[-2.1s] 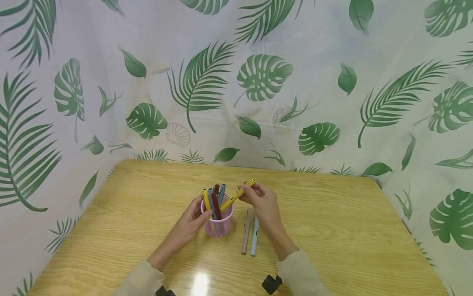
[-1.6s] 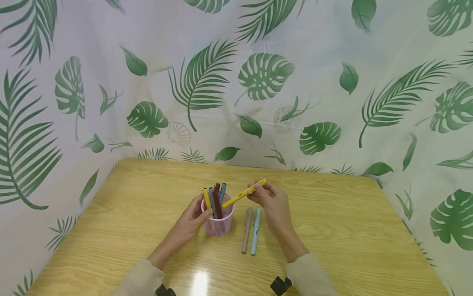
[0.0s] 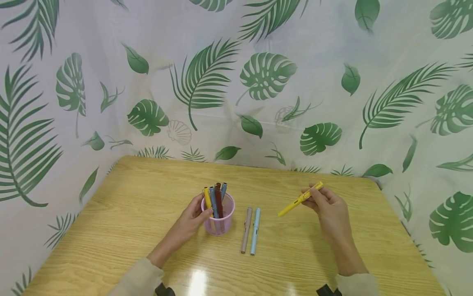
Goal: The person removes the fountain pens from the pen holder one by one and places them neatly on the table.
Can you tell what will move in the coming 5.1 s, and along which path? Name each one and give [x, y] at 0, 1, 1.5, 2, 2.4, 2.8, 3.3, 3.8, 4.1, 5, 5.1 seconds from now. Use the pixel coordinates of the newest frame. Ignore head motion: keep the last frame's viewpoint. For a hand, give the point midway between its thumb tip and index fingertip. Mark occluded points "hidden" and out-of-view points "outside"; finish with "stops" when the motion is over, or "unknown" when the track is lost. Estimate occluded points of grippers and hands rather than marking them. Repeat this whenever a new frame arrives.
yellow fountain pen: [300, 200] [308, 207] [304, 212] [296, 217] [284, 225] [278, 228] [270, 231] [268, 233] [266, 233] [264, 233] [262, 233]
right hand: [309, 184] [313, 193] [307, 196] [300, 198] [289, 202] [281, 206] [274, 211] [272, 210] stops

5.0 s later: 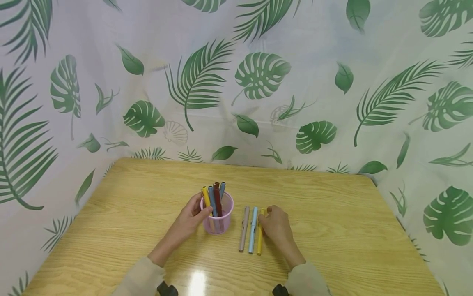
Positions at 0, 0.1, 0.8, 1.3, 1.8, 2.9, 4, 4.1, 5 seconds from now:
blue fountain pen: [221, 198] [221, 198] [221, 198] [221, 198] [221, 199] [224, 199] [239, 191] [241, 190] [272, 192]
right hand: [270, 207] [270, 206] [254, 189] [240, 187] [230, 186] [235, 185] [254, 183] [256, 183] [288, 180]

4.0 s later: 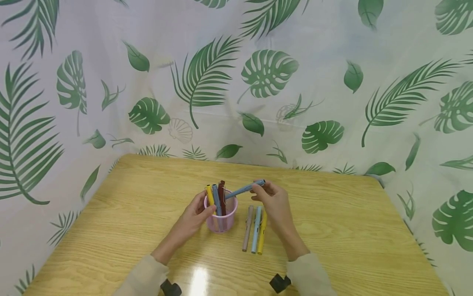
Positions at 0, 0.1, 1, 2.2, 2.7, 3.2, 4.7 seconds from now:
blue fountain pen: [243, 190] [245, 189] [276, 193] [309, 205] [302, 213] [293, 220] [274, 232]
right hand: [258, 182] [261, 182] [293, 180] [320, 189] [308, 194] [297, 198] [280, 206]

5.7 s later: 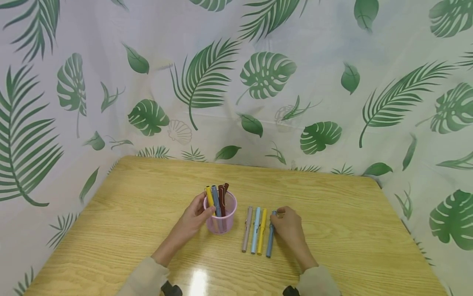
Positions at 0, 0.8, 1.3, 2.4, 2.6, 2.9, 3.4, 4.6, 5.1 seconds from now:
dark red fountain pen: [224, 203] [224, 203] [224, 203] [223, 203] [224, 202] [228, 196] [234, 192] [246, 190] [263, 190]
right hand: [279, 208] [268, 195] [251, 188] [228, 185] [229, 185] [239, 181] [248, 180] [264, 183] [280, 180]

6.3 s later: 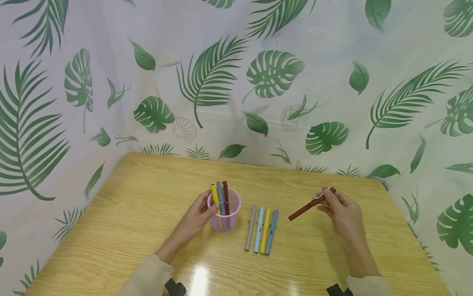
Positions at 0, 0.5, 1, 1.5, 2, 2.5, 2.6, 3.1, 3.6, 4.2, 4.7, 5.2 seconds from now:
dark red fountain pen: [312, 204] [315, 212] [313, 221] [296, 229] [290, 233] [285, 235] [285, 236] [281, 237] [280, 240] [282, 235] stops
right hand: [322, 188] [324, 193] [317, 198] [301, 203] [294, 205] [291, 205] [290, 205] [286, 208] [286, 209] [284, 199] [263, 190] [245, 184]

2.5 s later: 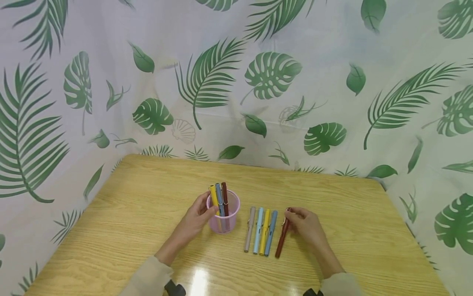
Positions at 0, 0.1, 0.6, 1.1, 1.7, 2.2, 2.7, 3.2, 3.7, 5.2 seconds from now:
dark red fountain pen: [225, 206] [225, 206] [225, 206] [225, 206] [225, 206] [225, 206] [225, 206] [226, 205] [227, 204] [263, 191]
right hand: [290, 205] [289, 206] [285, 208] [285, 210] [283, 200] [262, 191] [243, 185] [231, 182] [229, 186] [280, 180]

